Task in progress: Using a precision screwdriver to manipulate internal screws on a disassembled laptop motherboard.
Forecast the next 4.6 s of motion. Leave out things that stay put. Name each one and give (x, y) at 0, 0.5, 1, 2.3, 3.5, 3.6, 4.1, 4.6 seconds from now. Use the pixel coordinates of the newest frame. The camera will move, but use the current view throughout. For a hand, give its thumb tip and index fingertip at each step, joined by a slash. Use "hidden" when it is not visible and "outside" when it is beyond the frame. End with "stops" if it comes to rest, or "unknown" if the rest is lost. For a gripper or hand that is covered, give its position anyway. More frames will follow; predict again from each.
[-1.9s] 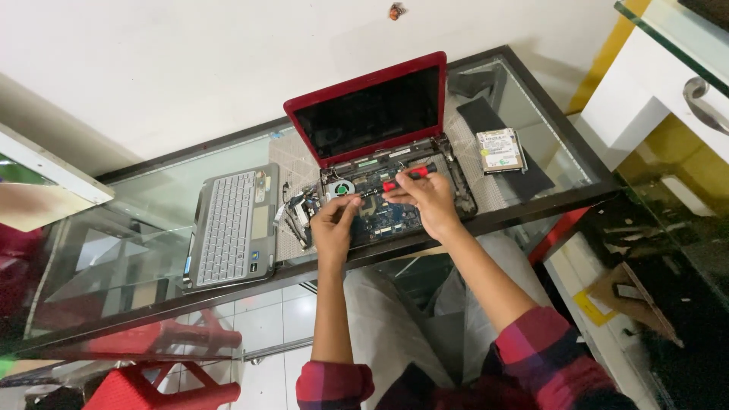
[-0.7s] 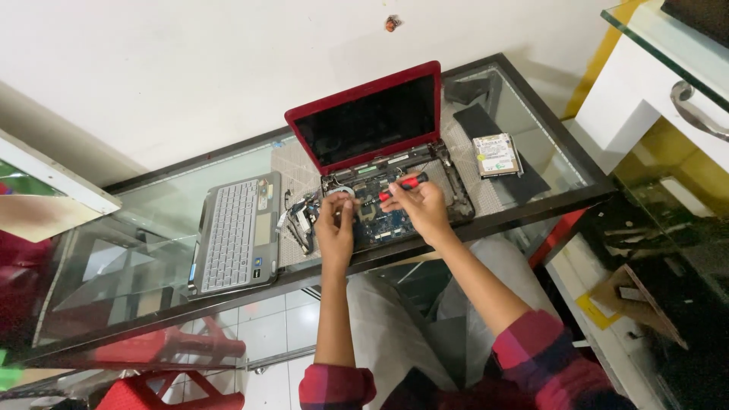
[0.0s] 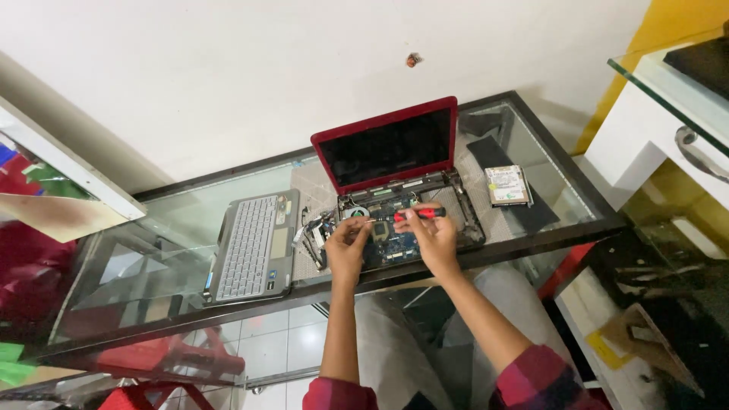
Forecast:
right hand: (408, 213)/(409, 211) (416, 213)/(415, 212) (418, 211)/(418, 210) (420, 210)/(419, 208) (416, 215)/(416, 211) (416, 215)/(416, 211) (411, 213)/(411, 209) (408, 226)/(414, 193)

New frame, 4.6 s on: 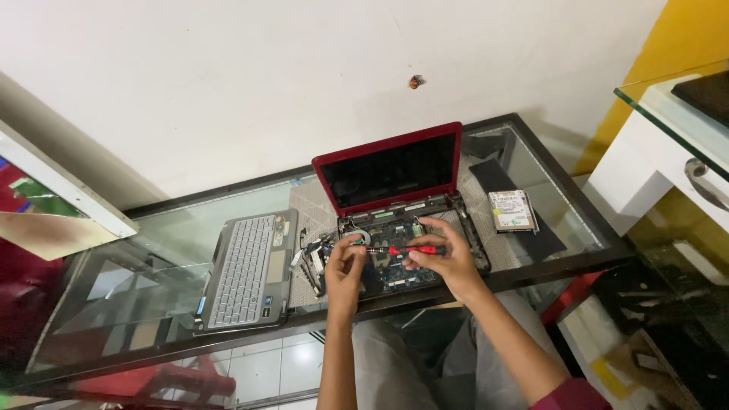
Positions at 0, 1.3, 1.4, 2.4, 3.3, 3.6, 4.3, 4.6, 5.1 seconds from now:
red and black precision screwdriver: (402, 249) (430, 230) (437, 225) (459, 223) (455, 223) (456, 224) (448, 229) stops
left hand: (362, 251)/(359, 237) (378, 260)/(374, 245) (380, 262)/(376, 244) (379, 288)/(381, 266) (380, 288)/(369, 265) (369, 280)/(363, 263) (360, 266)/(361, 265) (380, 259)/(382, 256) (372, 259)/(374, 254)
right hand: (411, 257)/(418, 223) (431, 237)/(434, 227) (437, 234)/(442, 225) (452, 231)/(455, 226) (449, 231)/(451, 227) (450, 231)/(451, 227) (439, 236)/(448, 226) stops

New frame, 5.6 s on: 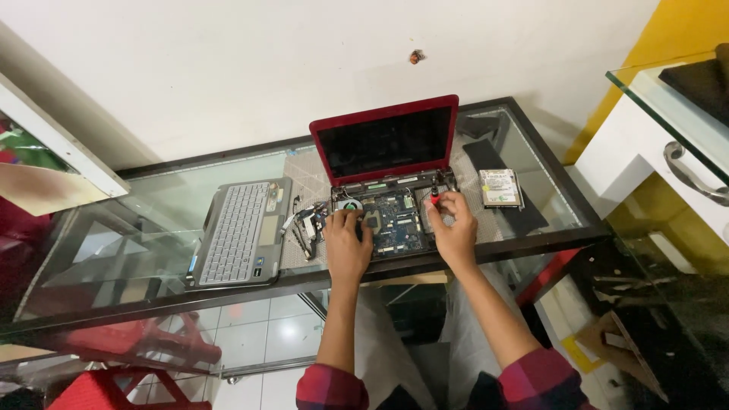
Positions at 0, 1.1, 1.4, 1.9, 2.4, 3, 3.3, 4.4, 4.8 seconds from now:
red and black precision screwdriver: (435, 199) (400, 222) (397, 222) (399, 221) stops
right hand: (427, 205)/(438, 197) (406, 226)/(399, 217) (404, 226)/(396, 218) (406, 224)/(398, 216) (404, 225)/(396, 217) (406, 224)/(400, 216) (406, 223)/(400, 216) (404, 220)/(400, 212) (404, 221)/(403, 202)

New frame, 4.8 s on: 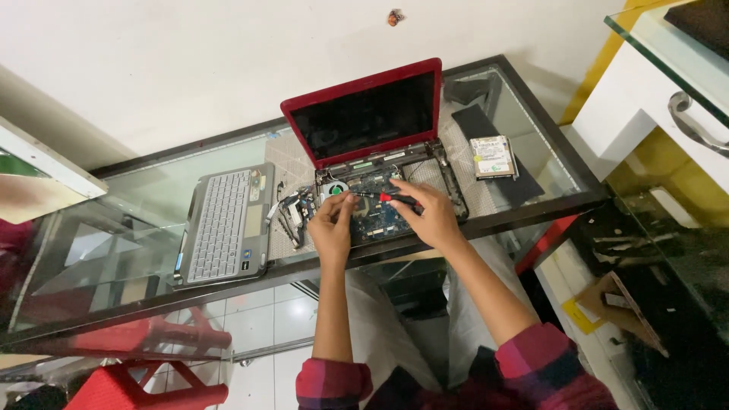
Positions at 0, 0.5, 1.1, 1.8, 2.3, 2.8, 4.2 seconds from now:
left hand: (352, 196)/(352, 192) (351, 197)/(352, 192) (353, 199)/(354, 193) (349, 198)/(355, 196) (347, 198)/(359, 196) (335, 196)/(342, 192) (349, 199)/(343, 199)
right hand: (393, 202)/(390, 182) (391, 203)/(385, 195) (394, 203)/(385, 196) (391, 203)/(387, 201) (388, 215)/(389, 201) stops

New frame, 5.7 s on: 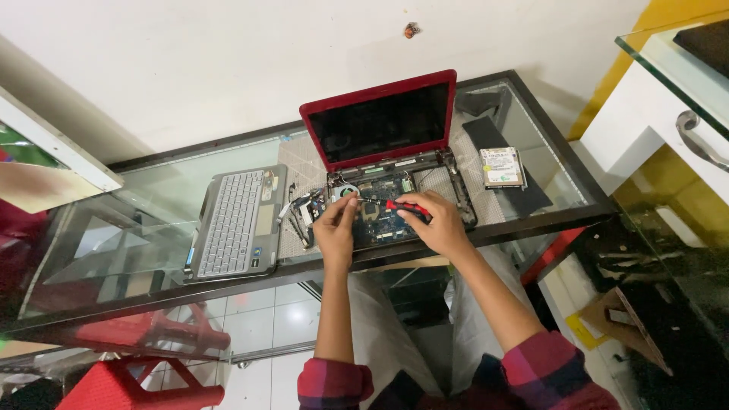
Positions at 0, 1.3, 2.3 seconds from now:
red and black precision screwdriver: (393, 205) (393, 205) (430, 176)
right hand: (397, 211)/(396, 200) (398, 210)/(397, 201) (437, 190)/(435, 174)

